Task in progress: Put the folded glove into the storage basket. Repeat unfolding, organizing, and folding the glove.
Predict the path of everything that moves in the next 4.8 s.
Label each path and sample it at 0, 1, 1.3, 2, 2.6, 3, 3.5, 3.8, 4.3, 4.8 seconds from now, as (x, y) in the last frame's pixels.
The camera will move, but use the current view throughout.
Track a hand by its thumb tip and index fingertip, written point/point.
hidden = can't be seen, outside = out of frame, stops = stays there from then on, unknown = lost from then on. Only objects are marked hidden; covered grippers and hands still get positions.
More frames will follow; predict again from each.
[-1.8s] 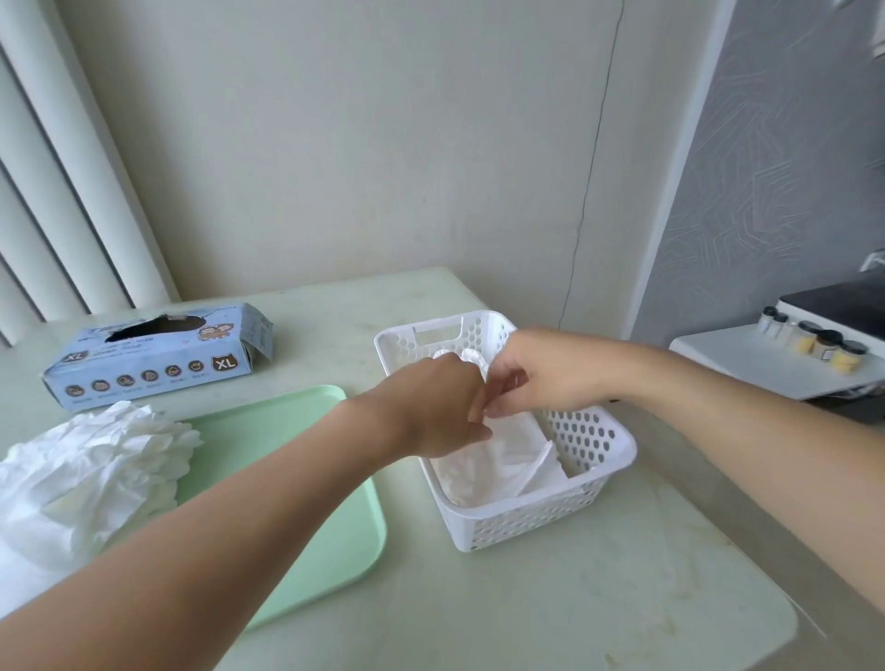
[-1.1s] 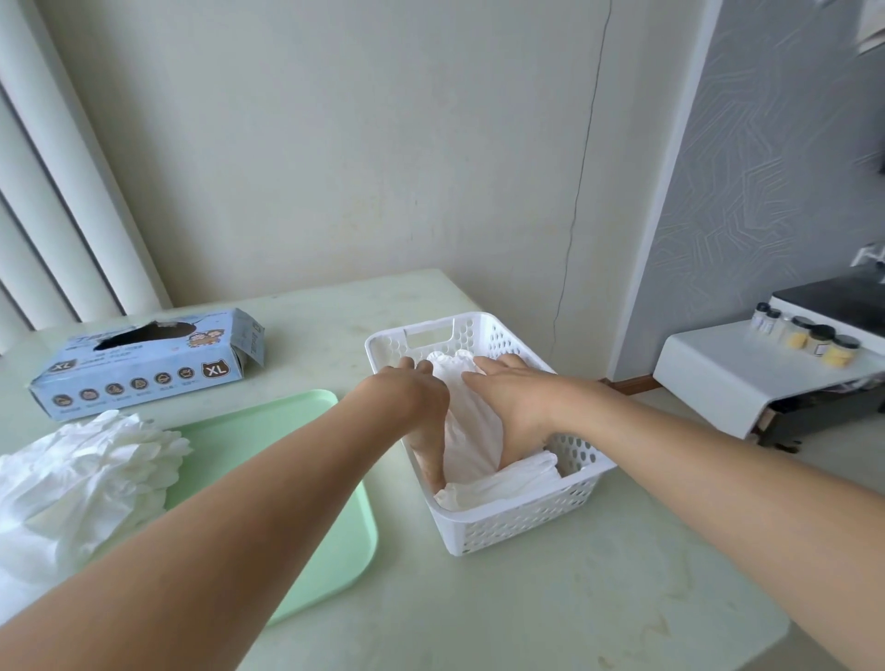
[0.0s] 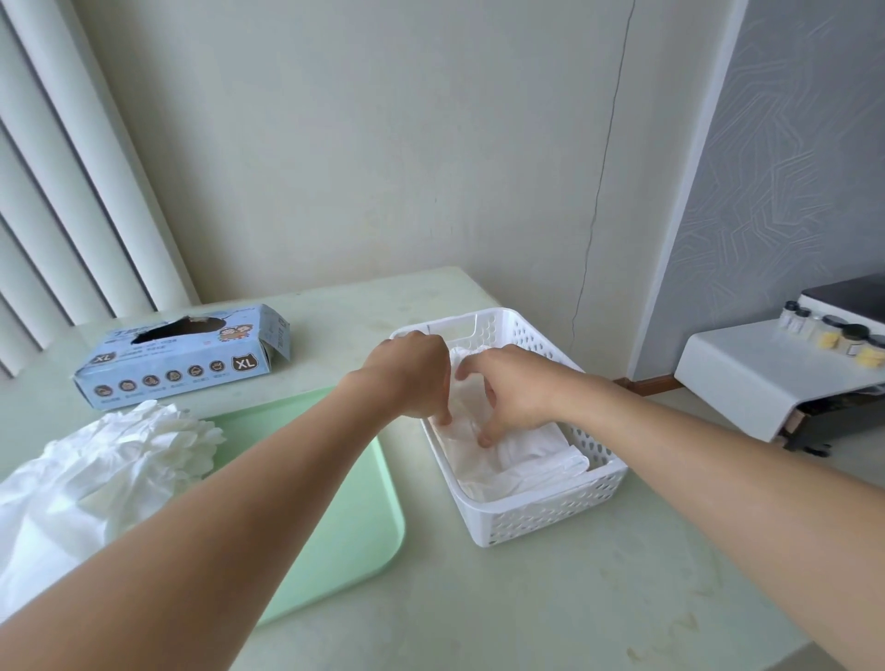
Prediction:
white disposable glove: (491, 445) (466, 438) (428, 406) stops
white disposable glove: hidden hidden hidden (54, 531) (119, 471) (156, 365) (179, 386) (212, 398) (196, 398) (222, 378)
left hand: (448, 419)/(442, 395) (397, 361)/(401, 361) (403, 385)/(406, 378) (15, 505)/(56, 473) (86, 560)/(18, 439) (8, 493)/outside (174, 341)/(171, 345) (191, 364)/(176, 335) (213, 337)/(214, 319) (149, 336)/(186, 297)
right hand: (480, 447)/(456, 379) (486, 492)/(447, 408) (476, 482)/(443, 381) (2, 607)/(32, 517) (125, 435)/(149, 435) (153, 334)/(151, 351) (143, 303)/(153, 346) (186, 311)/(198, 296) (141, 303)/(144, 288) (189, 321)/(206, 314)

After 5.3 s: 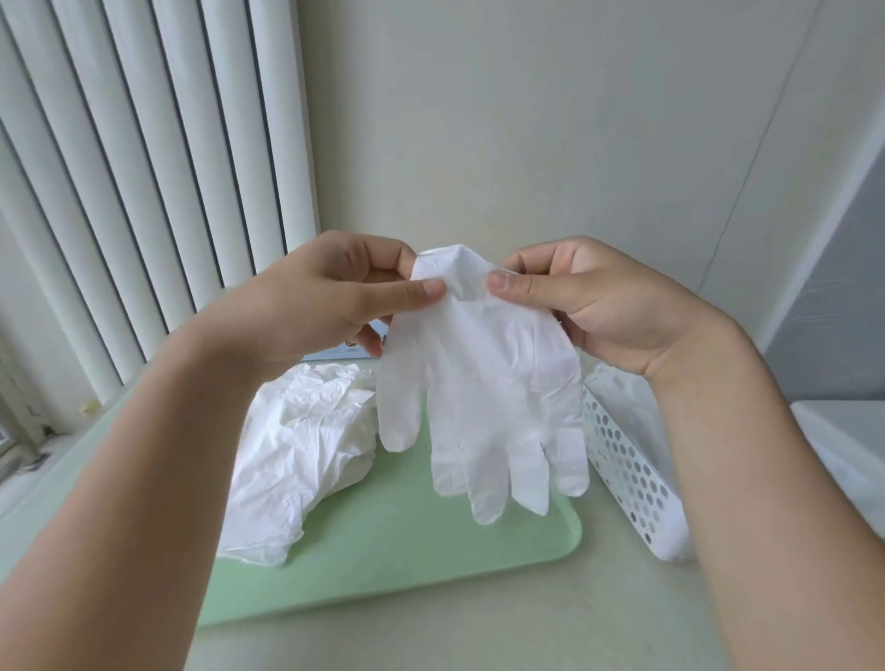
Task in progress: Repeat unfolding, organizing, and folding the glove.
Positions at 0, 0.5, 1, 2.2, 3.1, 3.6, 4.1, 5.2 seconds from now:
white disposable glove: (481, 374) (460, 347) (456, 428) (446, 486) (454, 484) (467, 489) (505, 557) (505, 557)
white disposable glove: hidden hidden hidden hidden hidden hidden (299, 444) (316, 439)
left hand: (435, 295)/(422, 317) (461, 308)/(462, 295) (453, 321)/(441, 332) (456, 512)/(418, 490) (466, 517)/(417, 464) (475, 521)/(432, 491) (266, 422)/(278, 402) (295, 427)/(300, 416)
right hand: (483, 285)/(482, 305) (506, 289)/(506, 290) (482, 315)/(484, 320) (441, 486)/(450, 445) (453, 453)/(460, 409) (490, 427)/(507, 441) (328, 503)/(333, 473) (352, 403)/(337, 435)

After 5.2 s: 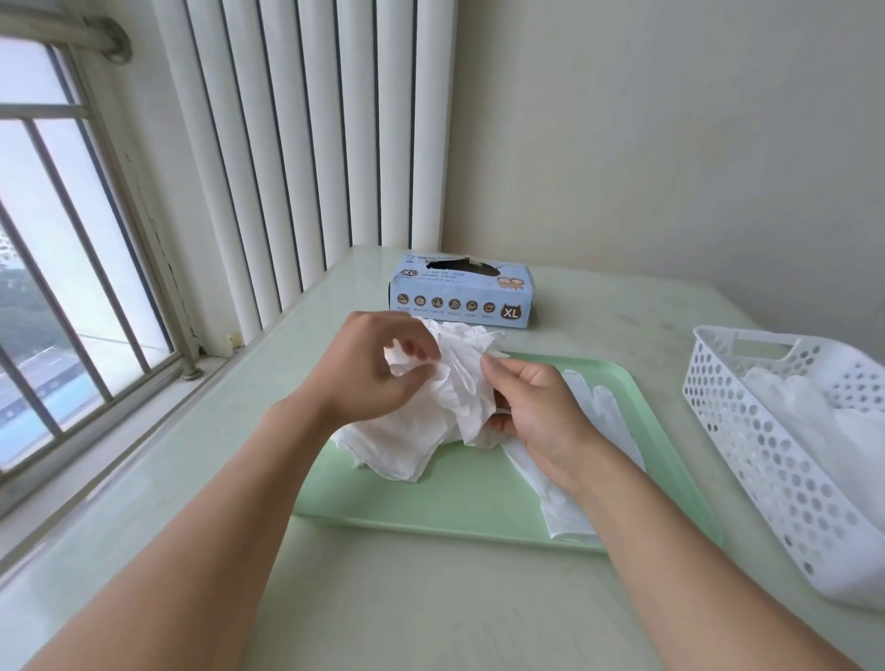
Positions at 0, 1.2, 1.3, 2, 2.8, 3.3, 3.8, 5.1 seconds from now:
white disposable glove: (459, 380) (647, 381) (643, 412) (738, 408) (593, 421) (602, 442) (605, 465) (593, 466)
left hand: (431, 369)/(437, 360) (605, 368)/(637, 335) (607, 346)/(637, 337) (687, 283)/(669, 295) (573, 475)/(575, 471) (552, 496)/(565, 495) (611, 489)/(577, 430) (596, 494)/(558, 444)
right hand: (484, 358)/(468, 385) (682, 348)/(654, 339) (709, 314)/(698, 321) (761, 329)/(702, 303) (616, 464)/(607, 459) (655, 508)/(625, 505) (581, 371)/(582, 386) (527, 391)/(511, 358)

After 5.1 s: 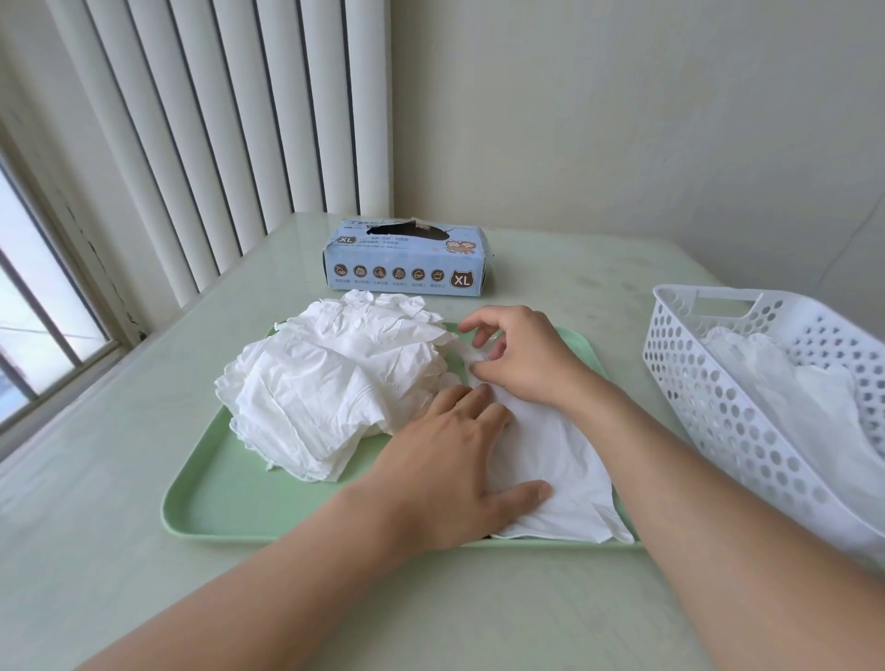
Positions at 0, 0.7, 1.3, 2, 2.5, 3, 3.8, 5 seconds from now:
white disposable glove: (542, 450) (541, 446) (540, 444) (543, 439) (543, 435) (538, 421) (545, 414) (684, 387)
left hand: (546, 481)/(508, 425) (547, 480)/(506, 425) (547, 479)/(508, 418) (547, 473)/(510, 407) (580, 524)/(533, 484) (573, 531)/(534, 481) (523, 437)/(524, 437) (719, 225)/(659, 286)
right hand: (477, 367)/(458, 331) (506, 344)/(491, 331) (491, 341)/(479, 331) (470, 335)/(477, 317) (554, 494)/(613, 487) (552, 469)/(560, 439) (586, 414)/(577, 380) (825, 238)/(793, 186)

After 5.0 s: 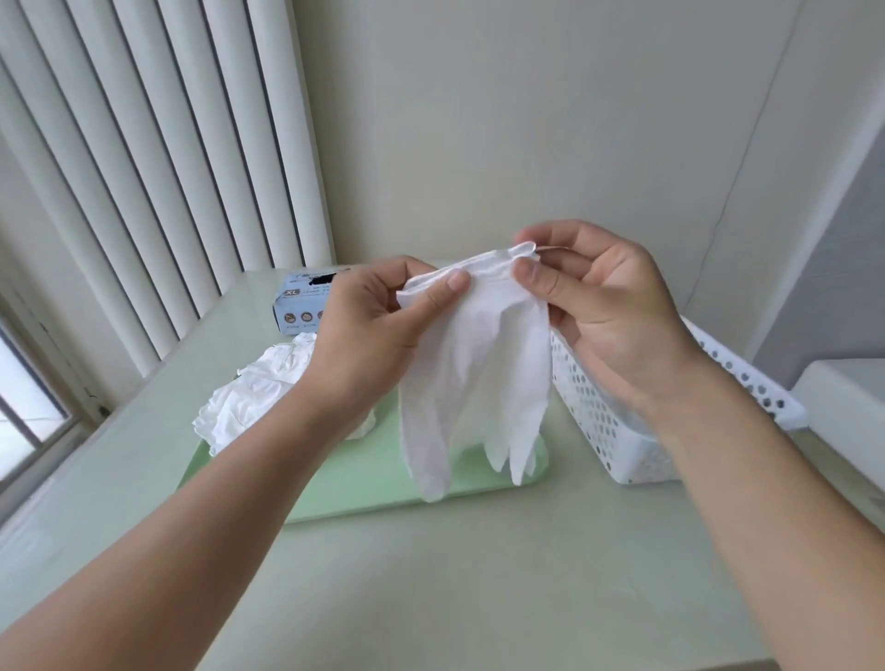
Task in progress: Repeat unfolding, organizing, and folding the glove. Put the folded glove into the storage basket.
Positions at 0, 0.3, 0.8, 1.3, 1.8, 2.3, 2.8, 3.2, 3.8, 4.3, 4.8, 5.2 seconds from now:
white disposable glove: (477, 360) (580, 368) (755, 323) (637, 187) (641, 375) (663, 400) (666, 409) (641, 398) (632, 397) (622, 362) stops
white disposable glove: hidden hidden hidden hidden hidden hidden hidden hidden hidden (330, 381) (328, 376) (370, 329)
left hand: (471, 273)/(455, 306) (627, 182)/(592, 228) (751, 152)/(711, 192) (641, 141)/(637, 162) (627, 402)/(636, 402) (667, 400)/(667, 438) (636, 439)/(650, 445) (642, 445)/(605, 393) (649, 417)/(608, 384) (308, 371)/(313, 344) (321, 426)/(282, 349) (296, 408)/(293, 356)
right hand: (517, 274)/(518, 244) (633, 236)/(589, 214) (868, 131)/(793, 142) (697, 157)/(683, 156) (689, 406)/(681, 402) (674, 372)/(643, 385) (652, 385)/(632, 375) (661, 435)/(632, 367) (672, 457)/(625, 390) (342, 429)/(344, 378) (336, 358)/(355, 366) (408, 311)/(422, 329)

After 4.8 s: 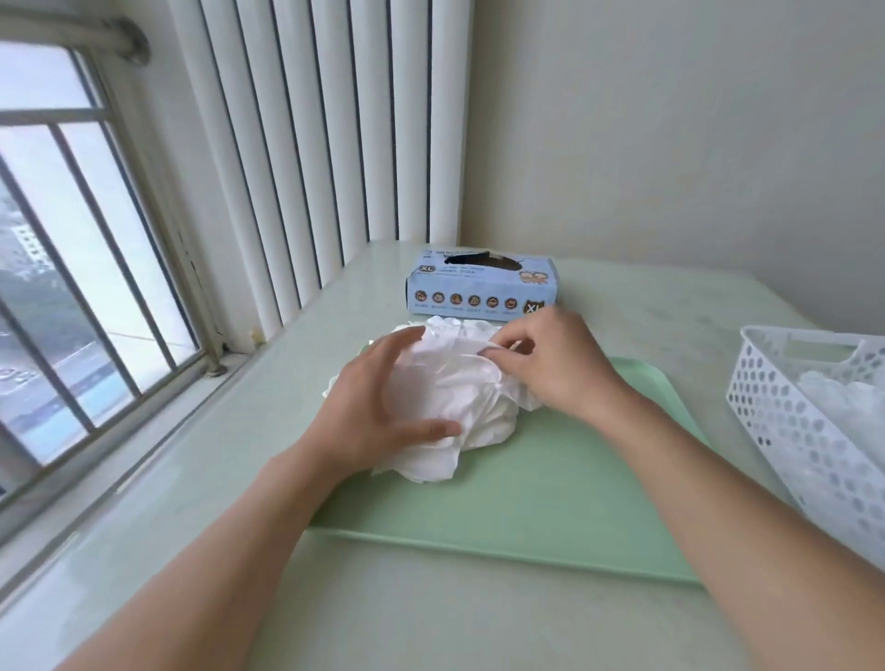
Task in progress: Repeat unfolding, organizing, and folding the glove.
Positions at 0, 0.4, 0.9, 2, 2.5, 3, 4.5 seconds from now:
white disposable glove: (470, 374) (522, 327) (600, 331) (610, 295) (594, 394) (624, 390) (625, 451)
left hand: (460, 433)/(425, 332) (437, 406)/(434, 343) (648, 258)/(630, 245) (590, 229)/(610, 190) (590, 283)/(597, 263) (587, 406)/(603, 400) (405, 346)/(422, 343)
right hand: (481, 354)/(501, 368) (574, 314)/(585, 339) (604, 261)/(590, 303) (630, 243)/(631, 202) (627, 287)/(627, 259) (651, 410)/(626, 401) (440, 400)/(442, 402)

